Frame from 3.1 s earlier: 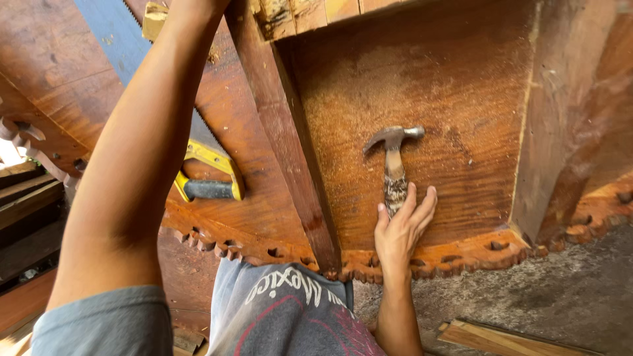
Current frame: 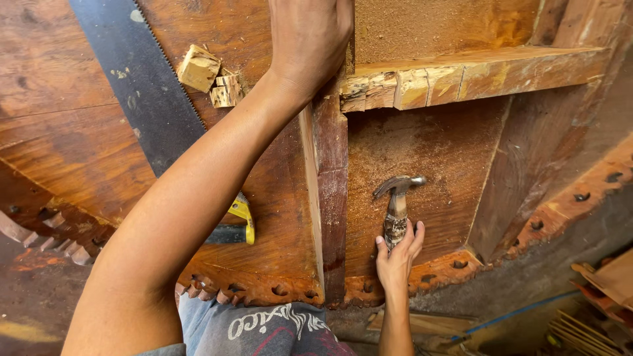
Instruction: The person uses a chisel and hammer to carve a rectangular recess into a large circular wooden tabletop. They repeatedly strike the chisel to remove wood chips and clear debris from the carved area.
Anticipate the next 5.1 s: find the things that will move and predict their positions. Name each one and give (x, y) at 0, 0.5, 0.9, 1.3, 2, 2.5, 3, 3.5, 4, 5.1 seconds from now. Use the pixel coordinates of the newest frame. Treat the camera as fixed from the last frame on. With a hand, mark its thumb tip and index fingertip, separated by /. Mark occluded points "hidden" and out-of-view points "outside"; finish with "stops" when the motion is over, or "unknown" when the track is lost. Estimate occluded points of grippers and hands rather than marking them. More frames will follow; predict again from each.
claw hammer with wrapped wooden handle: (397, 211) (399, 208) (397, 211) (409, 233) (366, 277) (366, 285) (359, 281) (365, 258) (375, 270) (356, 250)
wood chisel: hidden hidden hidden (416, 198) (396, 148) (398, 152) (400, 151) (400, 145) (412, 148) (398, 154)
right hand: (379, 238)/(412, 221) (380, 237)/(412, 219) (383, 240)/(412, 231) (389, 253)/(405, 255) (332, 298)/(333, 278) (341, 297)/(341, 275) (336, 289)/(332, 268) (340, 277)/(338, 248) (347, 282)/(339, 268) (339, 274)/(330, 260)

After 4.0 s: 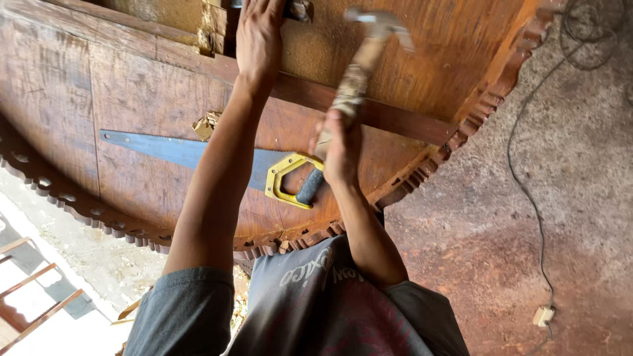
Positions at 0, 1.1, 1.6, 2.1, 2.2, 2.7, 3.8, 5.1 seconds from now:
claw hammer with wrapped wooden handle: (354, 84) (318, 95) (345, 91) (412, 114) (410, 133) (316, 88) (362, 118) (373, 67)
wood chisel: (274, 6) (272, 22) (270, 18) (270, 14) (272, 16) (275, 12) (279, 16) outside
left hand: (264, 15)/outside (261, 29)/outside (260, 26)/outside (267, 27)/outside (275, 26)/outside (282, 22)/outside (278, 23)/(277, 6) outside
right hand: (339, 117)/(333, 118) (330, 121)/(325, 123) (329, 118)/(324, 123) (382, 119)/(365, 121) (370, 113)/(356, 112) (328, 107)/(319, 113) (363, 121)/(345, 126) (354, 97)/(359, 93)

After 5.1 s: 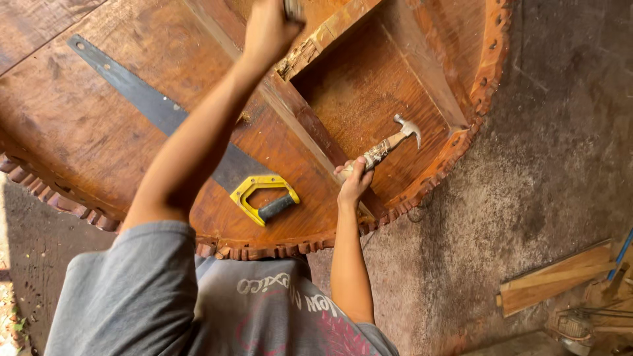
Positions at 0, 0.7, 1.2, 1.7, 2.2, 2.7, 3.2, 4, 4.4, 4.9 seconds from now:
claw hammer with wrapped wooden handle: (381, 149) (377, 151) (379, 153) (377, 150) (396, 180) (453, 231) (470, 249) (474, 257) (472, 250) (430, 228)
wood chisel: (291, 10) (221, 85) (252, 54) (281, 25) (323, 191) (395, 288) (410, 329) (403, 332) (394, 323) (377, 291)
small splintered wood chip: hidden hidden hidden hidden (347, 190) (415, 269) (431, 302) (432, 311) (427, 307) (404, 275)
left hand: (299, 15)/outside (227, 93)/(217, 86) unknown
right hand: (363, 158)/(360, 158) (364, 160)/(359, 162) (363, 167)/(360, 165) (357, 166)/(356, 166) (369, 210)/(365, 195) (428, 277)/(417, 244) (438, 299)/(430, 264) (438, 303)/(432, 270) (434, 301)/(428, 265) (416, 277)/(397, 246)

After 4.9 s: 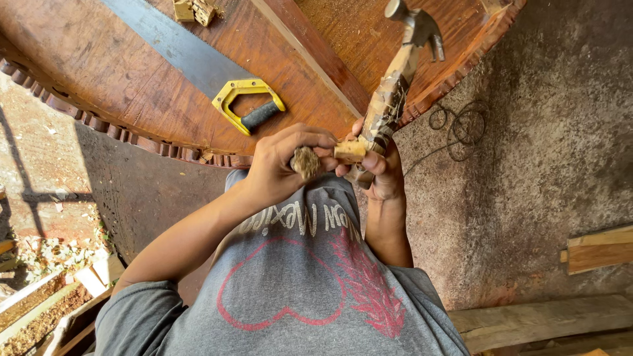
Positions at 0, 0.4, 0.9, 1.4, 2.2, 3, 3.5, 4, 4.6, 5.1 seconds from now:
claw hammer with wrapped wooden handle: (392, 97) (368, 84) (354, 84) (349, 81) (394, 86) (394, 94) (398, 96) (387, 91) (382, 86) (381, 83)
wood chisel: (304, 161) (289, 137) (279, 139) (269, 139) (278, 143) (272, 152) (274, 151) (265, 140) (265, 144) (258, 153)
small splintered wood chip: (350, 151) (333, 138) (323, 135) (313, 127) (312, 127) (312, 134) (309, 137) (301, 129) (294, 130) (290, 137)
left hand: (333, 163)/(329, 143) (319, 145)/(311, 128) (311, 146)/(301, 133) (300, 142)/(293, 124) (313, 158)/(295, 119) (299, 158)/(294, 138) (302, 158)/(294, 140) (291, 143)/(285, 127) (284, 144)/(279, 128) (281, 147)/(274, 134)
right hand: (367, 156)/(357, 127) (356, 143)/(340, 120) (346, 139)/(332, 120) (338, 136)/(326, 115) (327, 149)/(343, 110) (331, 151)/(346, 116) (330, 152)/(347, 118) (326, 146)/(342, 113) (328, 140)/(340, 107) (328, 147)/(338, 113)

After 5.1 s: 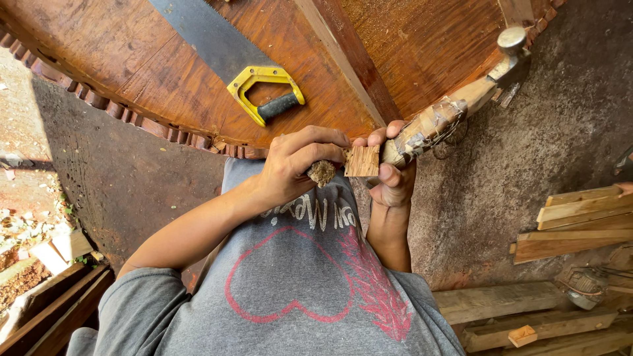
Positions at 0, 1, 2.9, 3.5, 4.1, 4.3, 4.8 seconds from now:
claw hammer with wrapped wooden handle: (447, 113) (438, 115) (405, 131) (359, 86) (380, 91) (380, 90) (373, 87)
wood chisel: (318, 170) (299, 169) hidden (250, 118) (268, 118) (275, 122) (273, 125)
small splintered wood chip: (362, 161) (363, 171) (278, 36) stops
rough pale wood chunk: hidden hidden hidden (284, 125) (314, 122) (315, 121) (309, 124)
left hand: (340, 165)/(341, 154) (327, 180)/(334, 174) (257, 3)/(248, 0) (275, 147)/(277, 108) (294, 143)/(299, 104) (297, 137)/(302, 117) (296, 138)/(295, 113)
right hand: (384, 168)/(392, 132) (380, 170)/(385, 136) (362, 168)/(374, 148) (313, 147)/(329, 117) (331, 142)/(349, 116) (332, 141)/(350, 117) (331, 140)/(343, 115)

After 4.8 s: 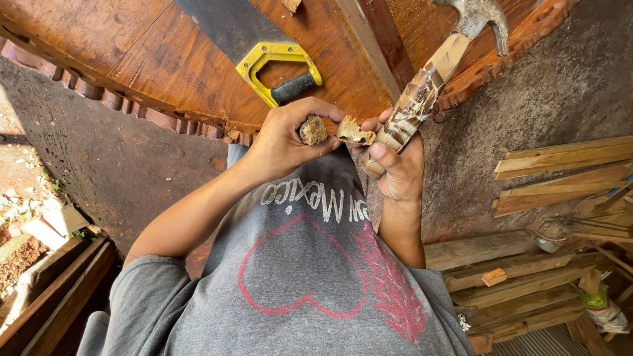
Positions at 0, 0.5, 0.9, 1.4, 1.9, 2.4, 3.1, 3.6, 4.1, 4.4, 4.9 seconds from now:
claw hammer with wrapped wooden handle: (425, 89) (425, 94) (421, 94) (414, 85) (415, 110) (408, 109) (443, 68) (460, 44) (454, 27) (443, 20) (445, 31)
wood chisel: (313, 131) (316, 134) (316, 133) (288, 76) outside outside outside outside outside outside outside
rough pale wood chunk: (355, 132) (357, 136) (357, 134) (326, 72) outside outside outside outside hidden hidden hidden
left hand: (338, 144)/(338, 117) (340, 147)/(340, 120) (339, 146)/(340, 119) (306, 85)/(305, 63) outside outside (398, 1)/outside outside outside outside outside
right hand: (377, 148)/(385, 115) (379, 152)/(386, 118) (378, 151)/(384, 118) (377, 135)/(382, 115) (382, 143)/(388, 131) (381, 136)/(381, 128) (423, 92)/(416, 77) (435, 69)/(430, 53) (436, 48)/(426, 31) (429, 40)/(415, 25) (430, 47)/(418, 34)

